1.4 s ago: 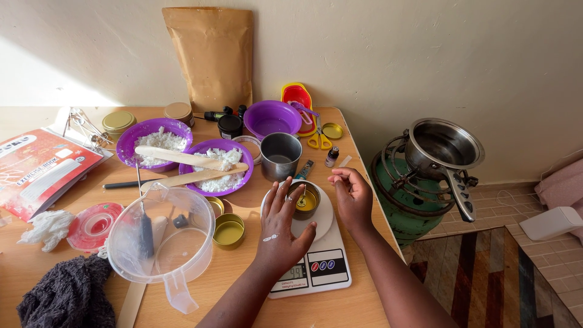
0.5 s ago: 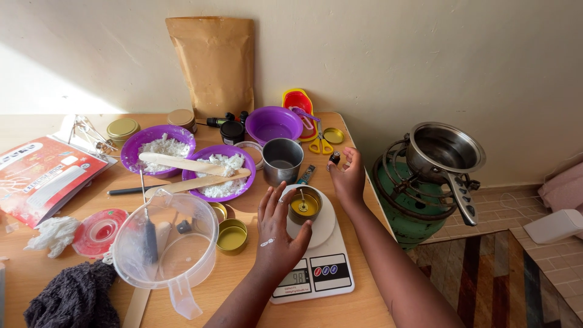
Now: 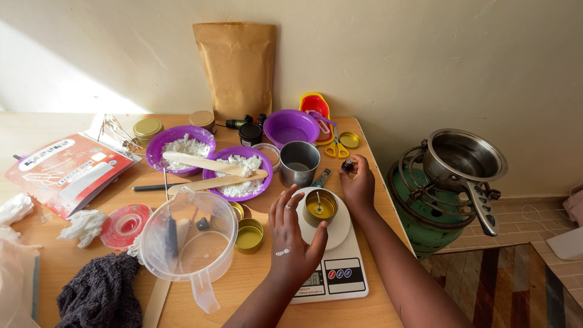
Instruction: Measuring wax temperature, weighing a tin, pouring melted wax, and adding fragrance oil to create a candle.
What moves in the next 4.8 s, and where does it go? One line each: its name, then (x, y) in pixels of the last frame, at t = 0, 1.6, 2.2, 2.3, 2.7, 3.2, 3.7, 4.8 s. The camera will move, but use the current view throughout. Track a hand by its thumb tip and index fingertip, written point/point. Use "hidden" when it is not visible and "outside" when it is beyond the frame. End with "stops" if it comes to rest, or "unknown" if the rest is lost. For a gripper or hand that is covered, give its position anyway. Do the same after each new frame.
small fragrance oil bottle: (348, 168) (263, 277) (264, 276) (263, 276) (260, 274) (265, 269) (266, 269) (285, 245)
clear plastic measuring jug: (189, 240) (189, 240) (86, 214) (64, 196) (87, 188) (93, 183) stops
small black bottle cap: (203, 224) (203, 224) (203, 224) (203, 224) (203, 224) (199, 235) (195, 244) (275, 217)
left hand: (321, 223)/(305, 196) (210, 293)/(189, 284) (77, 272)/(84, 269) (63, 241)/(68, 242) (91, 222)/(37, 223) (200, 240)/(209, 229) (195, 247)/(198, 235) (265, 218)/(271, 207)
right hand: (340, 172)/(350, 158) (256, 288)/(258, 262) (256, 286)/(259, 261) (255, 286)/(256, 263) (253, 284)/(254, 260) (257, 280)/(258, 256) (260, 279)/(262, 254) (279, 253)/(288, 233)

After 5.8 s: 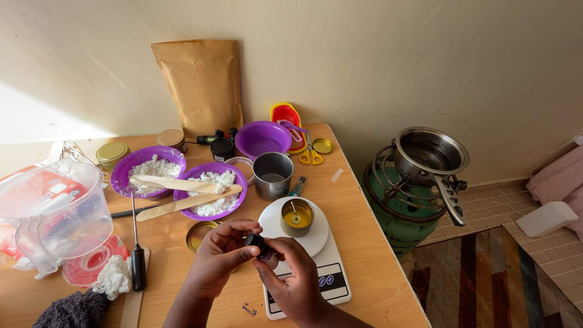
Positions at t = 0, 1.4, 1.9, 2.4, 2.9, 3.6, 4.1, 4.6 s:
left hand: (258, 251)/(256, 226) (257, 246)/(256, 213) (241, 230)/(247, 220) (254, 239)/(246, 218) (267, 251)/(259, 232) (256, 241)/(255, 228) (253, 240)/(254, 225) (251, 240)/(252, 226)
right hand: (256, 260)/(265, 241) (265, 260)/(274, 245) (268, 258)/(277, 247) (269, 256)/(278, 247) (267, 259)/(274, 248) (254, 262)/(268, 242) (261, 258)/(266, 236) (262, 256)/(263, 237)

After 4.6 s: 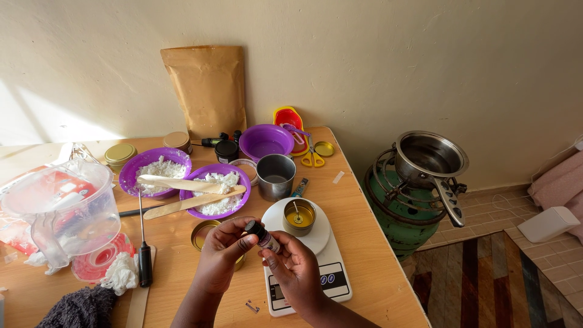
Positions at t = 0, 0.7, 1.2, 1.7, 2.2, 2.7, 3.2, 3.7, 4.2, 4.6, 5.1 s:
small fragrance oil bottle: (269, 242) (266, 243) (267, 243) (271, 240) (269, 242) (267, 243) (265, 246) (265, 245) (265, 237) (256, 236) (264, 232)
small black bottle cap: (255, 229) (253, 229) (254, 229) (257, 229) (254, 229) (252, 230) (252, 232) (253, 230) (258, 220) (249, 220) (260, 216)
left hand: (256, 238)/(256, 224) (253, 237)/(256, 225) (253, 237)/(256, 224) (262, 241)/(260, 226) (257, 237)/(264, 227) (254, 238)/(264, 228) (251, 241)/(263, 232) (253, 244)/(261, 230) (263, 239)/(272, 238) (265, 240)/(254, 235) (270, 248)/(275, 229)
right hand: (266, 253)/(267, 235) (269, 248)/(259, 240) (267, 253)/(267, 237) (266, 253)/(271, 238) (265, 253)/(267, 239) (266, 251)/(260, 243) (266, 249)/(254, 249) (278, 247)/(256, 254) (286, 236)/(251, 261) (263, 256)/(255, 243) (277, 244)/(257, 259)

